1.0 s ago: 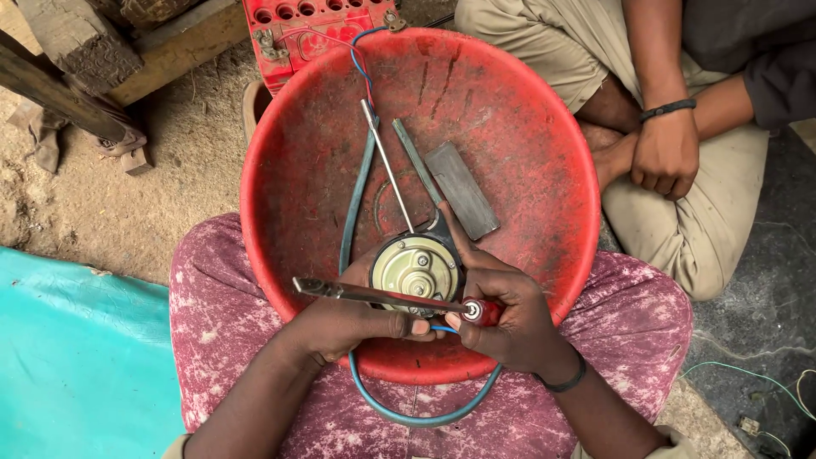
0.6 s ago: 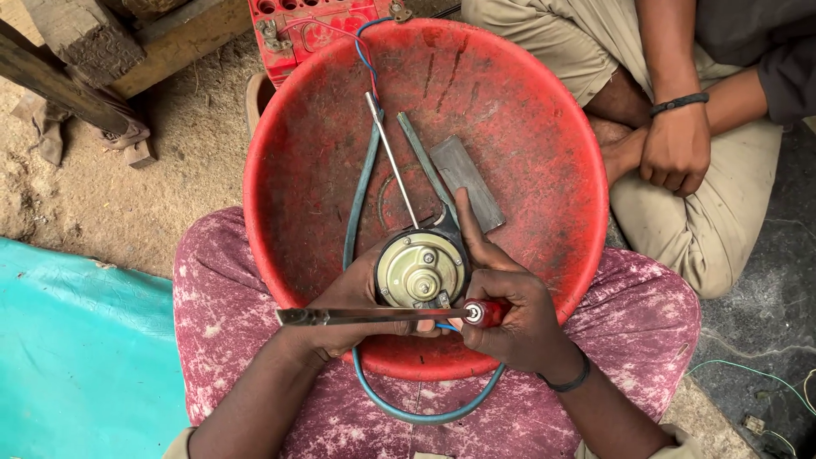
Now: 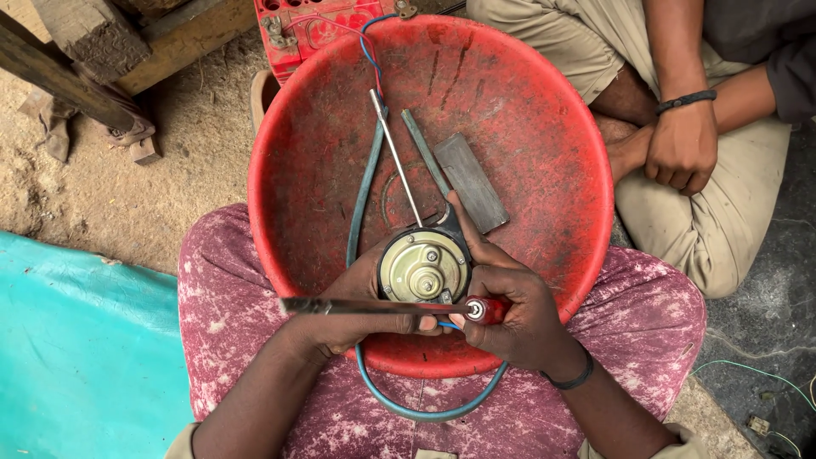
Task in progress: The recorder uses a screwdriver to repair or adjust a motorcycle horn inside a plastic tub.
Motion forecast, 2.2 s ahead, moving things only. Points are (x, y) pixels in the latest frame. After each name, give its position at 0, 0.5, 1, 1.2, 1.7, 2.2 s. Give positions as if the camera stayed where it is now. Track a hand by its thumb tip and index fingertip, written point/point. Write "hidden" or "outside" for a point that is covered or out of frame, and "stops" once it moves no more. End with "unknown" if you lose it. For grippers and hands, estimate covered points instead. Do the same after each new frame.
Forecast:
red-handled screwdriver: (402, 307) (398, 308) (448, 293) (445, 294) (433, 314) (523, 258)
right hand: (457, 322)/(474, 316) (459, 322)/(479, 317) (463, 319)/(491, 318) (461, 319)/(492, 318) (462, 328)/(489, 322) (472, 315)/(499, 319)

